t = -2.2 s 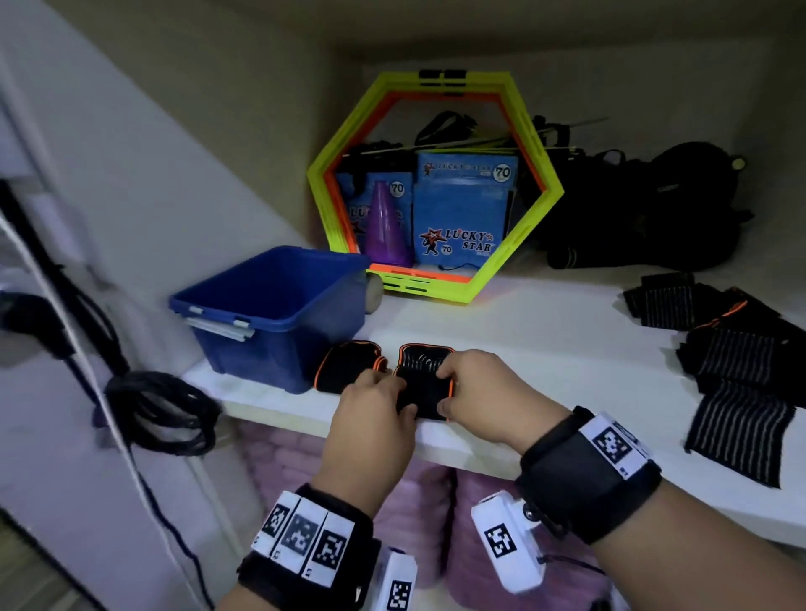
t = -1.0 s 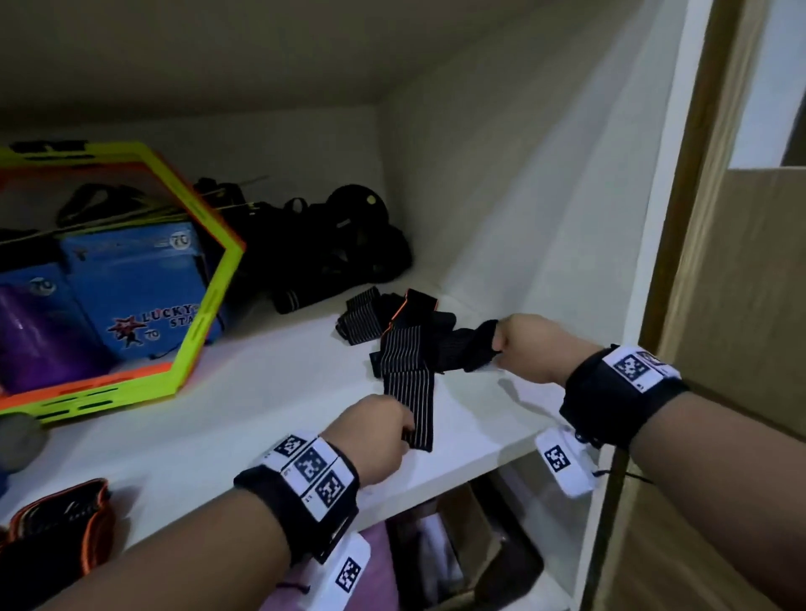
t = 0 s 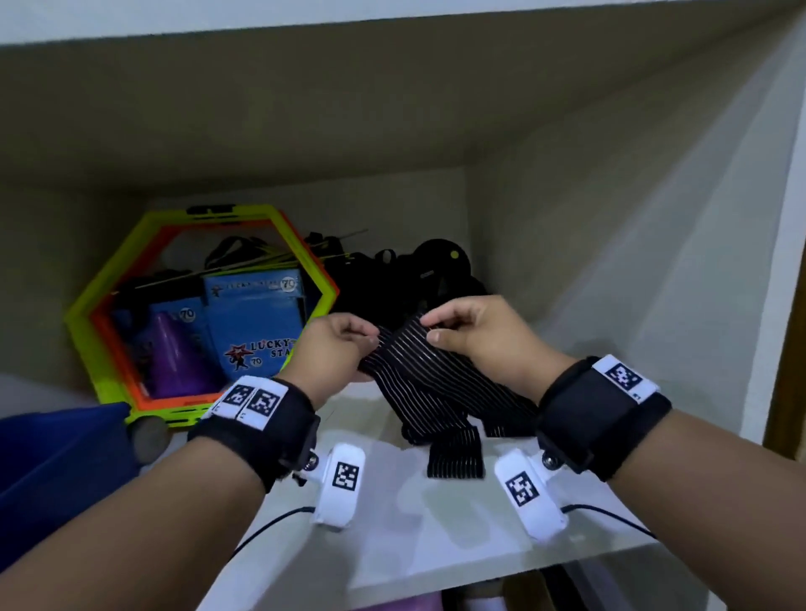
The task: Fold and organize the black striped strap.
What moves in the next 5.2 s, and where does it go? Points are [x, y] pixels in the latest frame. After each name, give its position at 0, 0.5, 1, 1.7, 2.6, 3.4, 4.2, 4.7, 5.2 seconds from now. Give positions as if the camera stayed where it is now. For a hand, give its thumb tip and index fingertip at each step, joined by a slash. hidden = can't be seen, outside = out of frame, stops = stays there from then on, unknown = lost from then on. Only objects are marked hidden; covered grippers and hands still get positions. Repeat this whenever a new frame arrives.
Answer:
black striped strap: [426, 384] [406, 389] [401, 367] [403, 345] [352, 356] [353, 507] [353, 521] [333, 522] [332, 524]
left hand: [371, 337]/[374, 337] [367, 319]/[369, 314] [361, 285]/[361, 274] [383, 244]/[386, 229] [317, 271]/[315, 230] [324, 391]/[330, 388] [317, 431]/[309, 441] [308, 461]/[306, 465] [321, 470]/[302, 479]
right hand: [429, 335]/[423, 323] [386, 330]/[382, 314] [382, 298]/[385, 283] [402, 262]/[401, 233] [351, 391]/[351, 360] [363, 525]/[364, 505] [363, 473]/[378, 468] [343, 495]/[354, 475] [349, 529]/[365, 509]

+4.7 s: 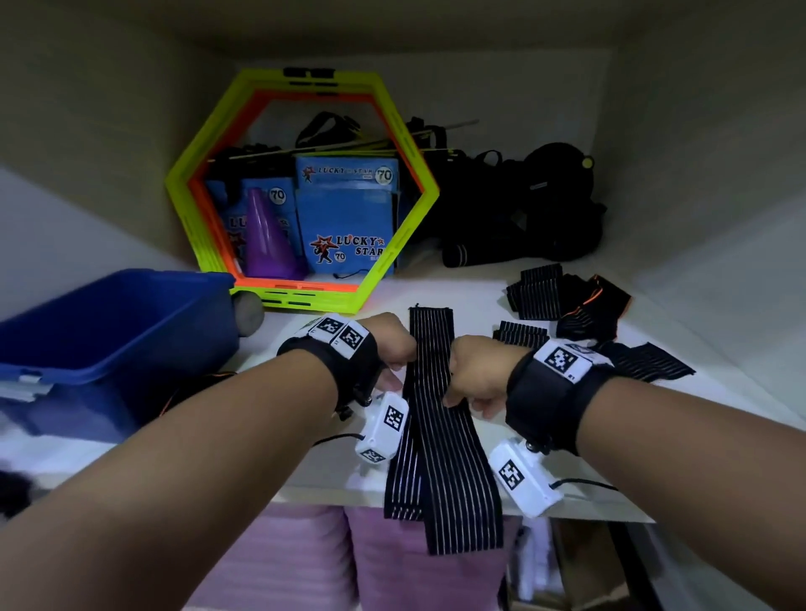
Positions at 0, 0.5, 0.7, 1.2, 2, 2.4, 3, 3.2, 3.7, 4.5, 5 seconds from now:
black striped strap: [438, 428] [440, 431] [436, 435] [430, 441] [423, 445] [427, 438] [448, 431] [447, 434] [449, 423] [445, 426] [441, 410]
left hand: [408, 364]/[407, 368] [424, 376]/[402, 380] [424, 397]/[409, 395] [393, 419]/[384, 423] [388, 494]/[386, 488] [412, 351]/[413, 364] [420, 331]/[409, 331] [415, 340]/[401, 328] [421, 318]/[412, 316] [469, 343]/[438, 327] [446, 339]/[432, 313]
right hand: [448, 405]/[457, 388] [457, 439]/[472, 424] [442, 439]/[457, 421] [452, 443]/[461, 429] [446, 478]/[457, 488] [428, 460]/[436, 437] [464, 462]/[457, 433] [466, 461]/[456, 430] [466, 453]/[454, 426] [464, 430]/[447, 421] [448, 418]/[457, 404]

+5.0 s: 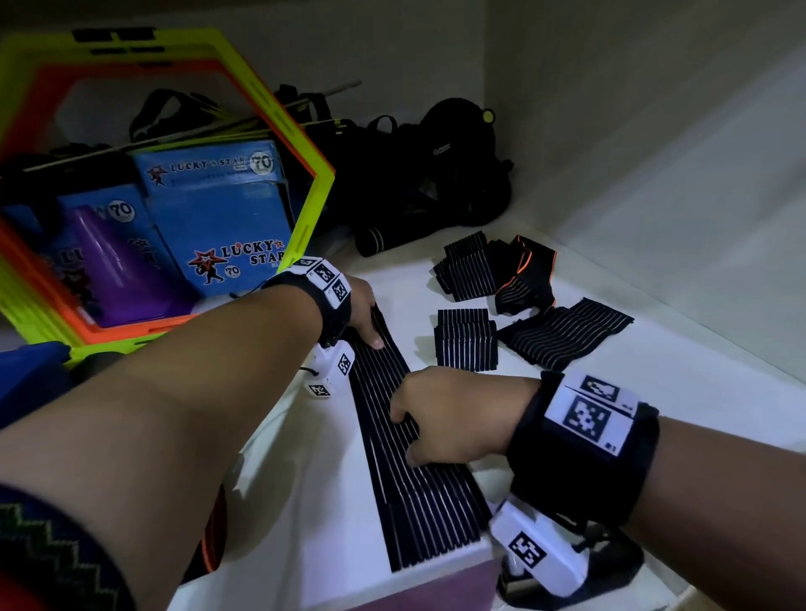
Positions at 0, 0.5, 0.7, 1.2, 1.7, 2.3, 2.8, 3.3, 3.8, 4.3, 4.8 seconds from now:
black striped strap: [395, 435] [391, 419] [393, 426] [395, 417] [387, 429] [388, 450] [389, 455] [384, 459] [385, 460] [362, 474] [360, 476]
left hand: [382, 346]/[359, 316] [380, 338]/[360, 307] [381, 309]/[353, 314] [359, 449]/[343, 478] [362, 479]/[357, 480] [398, 588]/[392, 526] [369, 515]/[362, 545] [378, 529]/[386, 505] [373, 565]/[359, 517] [361, 528]/[350, 562] [357, 542]/[355, 521]
right hand: [408, 456]/[413, 431] [409, 462]/[406, 428] [406, 449]/[395, 413] [452, 446]/[453, 438] [440, 479]/[439, 462] [447, 552]/[415, 515] [440, 502]/[451, 476] [434, 512]/[432, 488] [438, 564]/[431, 518] [433, 507]/[431, 482] [422, 516]/[406, 485]

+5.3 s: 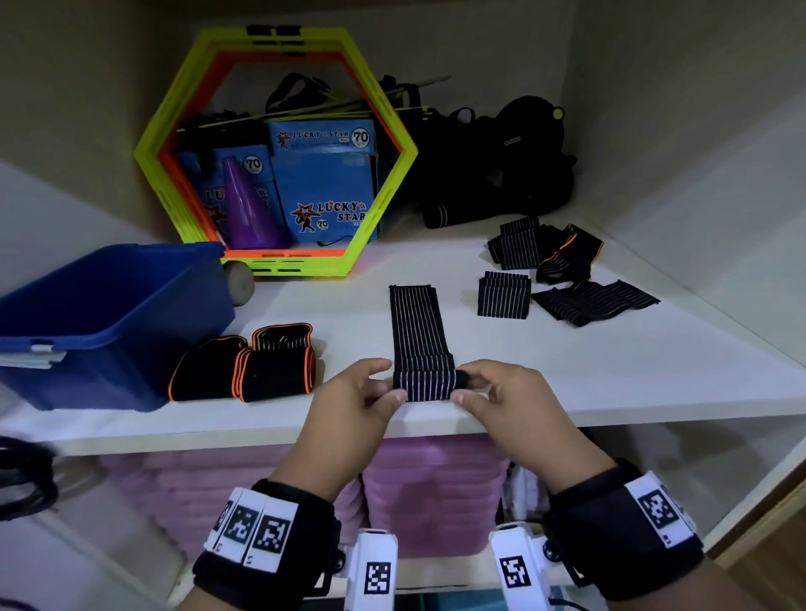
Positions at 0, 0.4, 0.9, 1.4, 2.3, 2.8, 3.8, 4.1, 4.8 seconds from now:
black striped strap: [422, 346] [419, 350] [419, 352] [420, 352] [421, 357] [425, 363] [426, 371] [432, 380] [426, 398]
left hand: [401, 389]/[393, 360] [395, 376]/[391, 362] [398, 374]/[399, 348] [397, 400]/[404, 359] [387, 383]/[403, 355] [410, 358]/[393, 398] [425, 390]/[396, 335] [430, 397]/[425, 368] [333, 366]/[333, 353]
right hand: [454, 390]/[450, 375] [453, 376]/[454, 341] [449, 371]/[447, 348] [435, 388]/[449, 383] [430, 377]/[445, 354] [439, 358]/[472, 386] [429, 379]/[430, 328] [436, 377]/[440, 332] [445, 402]/[426, 390]

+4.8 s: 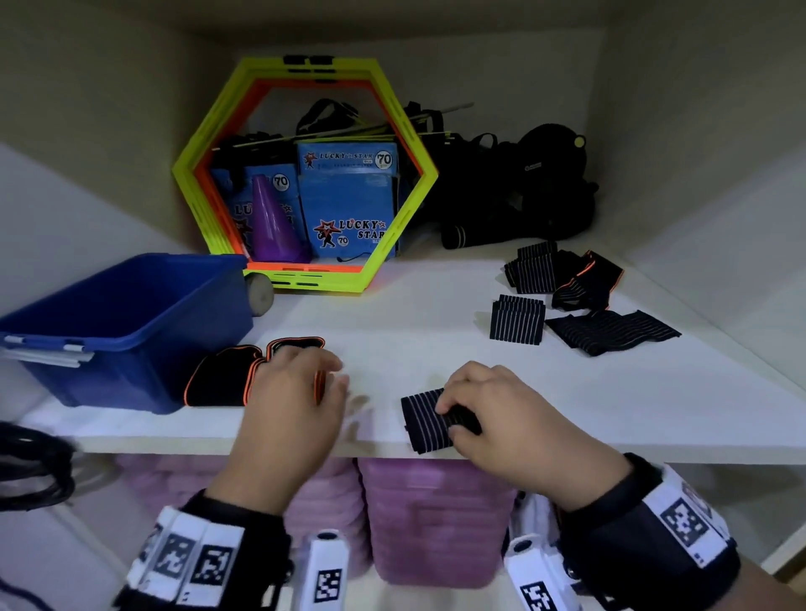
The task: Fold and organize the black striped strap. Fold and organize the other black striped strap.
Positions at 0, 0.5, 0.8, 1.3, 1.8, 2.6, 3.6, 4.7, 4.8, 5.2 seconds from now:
black striped strap: [432, 420] [397, 362] [355, 334] [284, 331] [271, 327] stops
black striped strap: [518, 319] [518, 319] hidden hidden hidden [534, 318] [527, 315] [558, 268] [550, 267] [511, 274]
loose black striped strap: [611, 331] [611, 331] hidden hidden hidden [623, 317] [634, 325] hidden hidden hidden
left hand: [341, 382]/[342, 369] [254, 391]/[250, 376] [239, 392]/[249, 371] [253, 429]/[256, 389] [242, 377]/[252, 363] [528, 312]/[539, 297] [512, 261]/[506, 272] [514, 209]/[538, 171] [514, 206]/[537, 167] [474, 170]/[487, 176]
right hand: [450, 425]/[432, 412] [408, 357]/[400, 354] [359, 331]/[350, 324] [298, 321]/[280, 324] [306, 292]/[291, 294] [673, 322]/[662, 320] [660, 325]/[661, 325] [552, 185]/[576, 169] [541, 176]/[559, 168] [496, 184]/[500, 170]

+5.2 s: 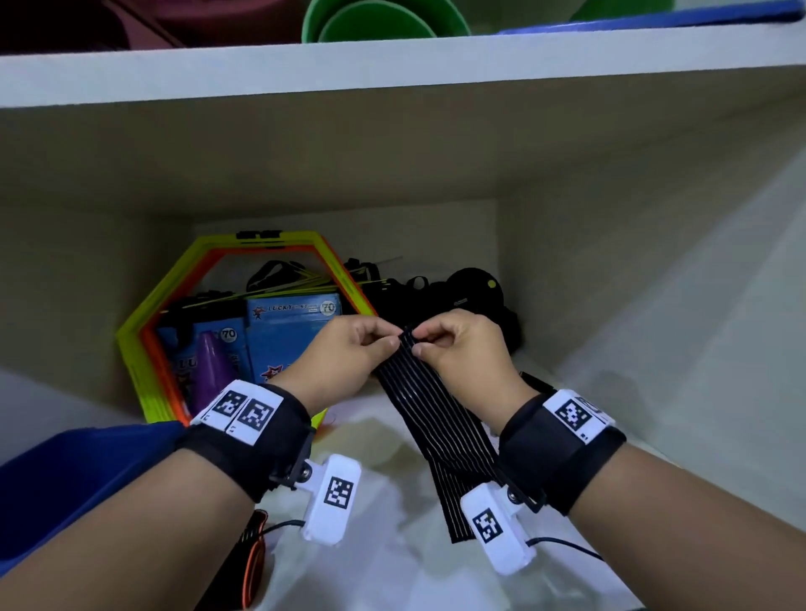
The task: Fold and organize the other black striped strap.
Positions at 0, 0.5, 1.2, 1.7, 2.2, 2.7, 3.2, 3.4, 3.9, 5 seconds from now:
black striped strap: [438, 426] [411, 434] [398, 444] [412, 401] [437, 517] [433, 523] [439, 538] [433, 519] [412, 530] [413, 534]
left hand: [393, 338]/[405, 341] [371, 337]/[386, 331] [371, 347]/[386, 302] [357, 296]/[366, 265] [391, 389]/[399, 384] [391, 396]/[400, 390] [421, 456]/[422, 461] [440, 580]/[421, 556] outside/[412, 607] outside/[412, 609]
right hand: [414, 346]/[415, 336] [399, 362]/[395, 339] [394, 343]/[407, 318] [434, 465]/[426, 421] [467, 577]/[458, 544] [472, 570]/[468, 531] [474, 570]/[473, 548] [480, 568]/[482, 552] [484, 603]/[453, 595] [447, 603]/[447, 600]

